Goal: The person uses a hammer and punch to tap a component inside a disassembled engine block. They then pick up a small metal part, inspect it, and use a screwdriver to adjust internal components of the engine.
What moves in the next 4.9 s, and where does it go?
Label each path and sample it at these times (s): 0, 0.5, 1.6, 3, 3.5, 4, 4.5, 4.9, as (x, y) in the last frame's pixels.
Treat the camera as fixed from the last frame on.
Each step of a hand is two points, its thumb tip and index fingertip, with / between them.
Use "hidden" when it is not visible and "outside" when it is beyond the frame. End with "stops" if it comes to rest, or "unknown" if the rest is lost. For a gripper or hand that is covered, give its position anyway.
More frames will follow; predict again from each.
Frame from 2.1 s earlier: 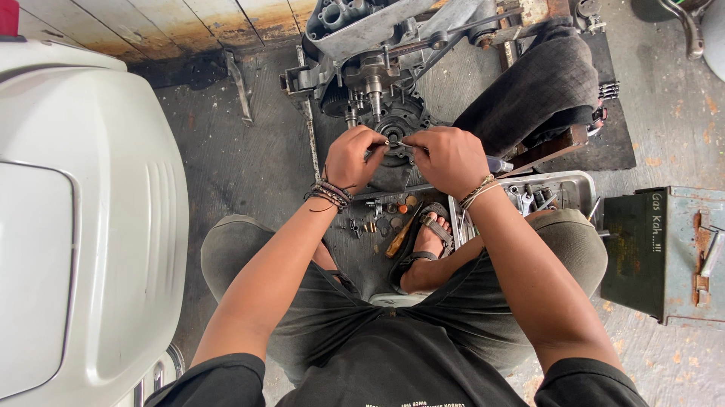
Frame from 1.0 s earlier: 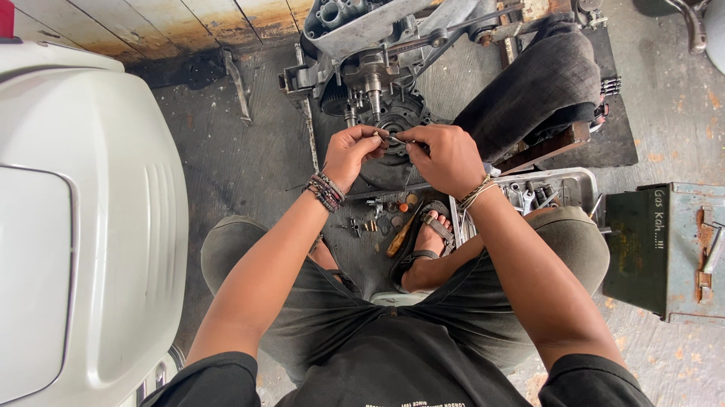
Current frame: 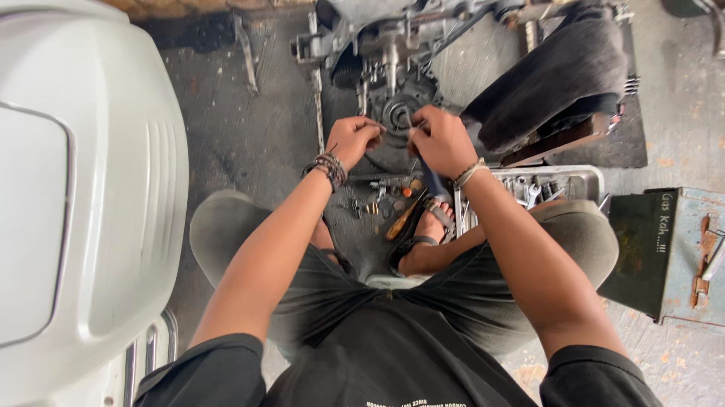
blue-handled screwdriver: (428, 173) (388, 195) (399, 209) (387, 209) (382, 209) (358, 226) (338, 215) (337, 203)
left hand: (376, 127)/(384, 130) (364, 200)/(367, 201) (357, 202)/(359, 202) (362, 202)/(363, 199) (360, 200)/(361, 196) (363, 212)/(361, 211) (337, 210)/(337, 215) (340, 211)/(336, 211)
right hand: (410, 132)/(409, 125) (399, 181)/(401, 183) (409, 192)/(412, 195) (397, 188)/(398, 194) (388, 190)/(387, 193) (363, 191)/(363, 195) (386, 189)/(384, 191) (384, 190)/(385, 192)

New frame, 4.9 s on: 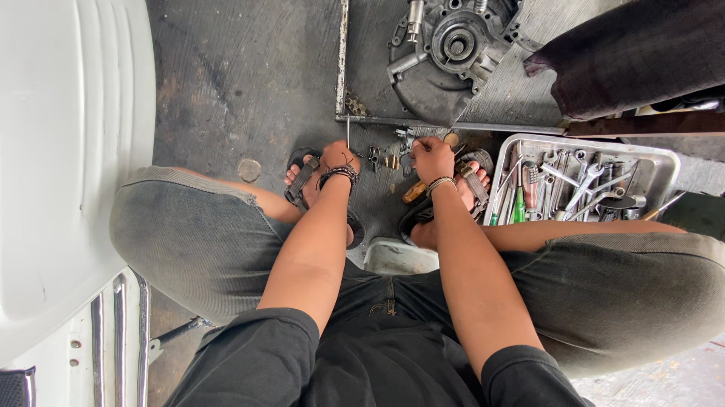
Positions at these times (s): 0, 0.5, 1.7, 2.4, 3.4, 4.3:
left hand: (352, 157)/(347, 157) (355, 157)/(347, 152) outside outside outside outside
right hand: (412, 145)/(411, 147) (412, 146)/(411, 147) outside outside outside outside

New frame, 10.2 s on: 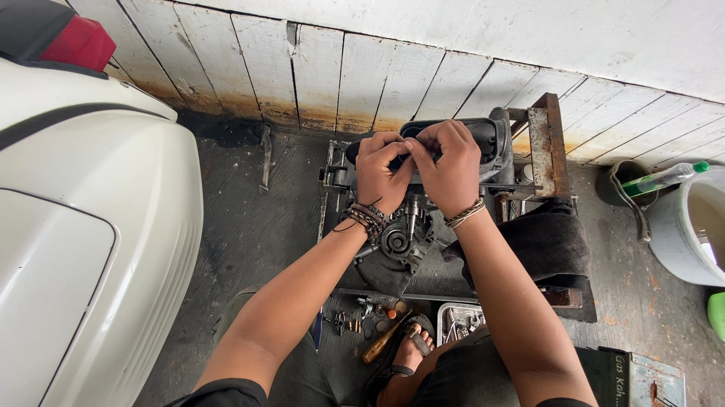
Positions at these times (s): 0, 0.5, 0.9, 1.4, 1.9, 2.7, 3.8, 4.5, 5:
right hand: (410, 136)/(421, 142) (417, 133)/(412, 139) (432, 127)/(420, 126) (411, 137)/(418, 143) (420, 131)/(410, 137) (412, 139)/(418, 143) (408, 138)/(423, 144) (413, 142)/(413, 135) (415, 139)/(419, 142)

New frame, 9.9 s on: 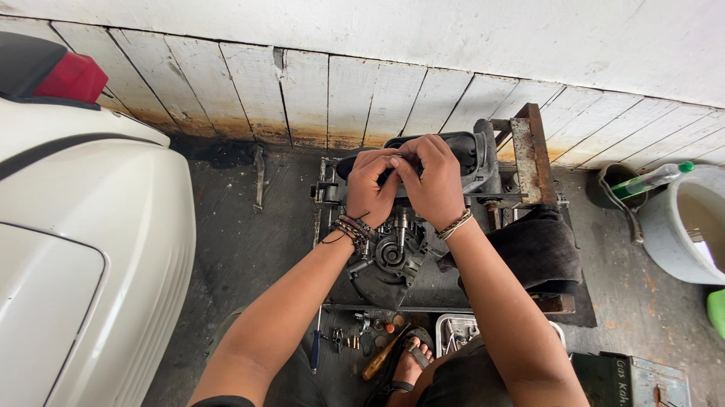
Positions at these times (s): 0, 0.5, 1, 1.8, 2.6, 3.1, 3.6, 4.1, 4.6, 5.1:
right hand: (395, 154)/(402, 157) (398, 155)/(395, 155) (395, 155)/(402, 158) (390, 157)/(404, 153) (401, 152)/(397, 151) (394, 157)/(402, 160) (422, 143)/(404, 139) (394, 155)/(404, 156) (400, 152)/(398, 155) (391, 156)/(405, 157)

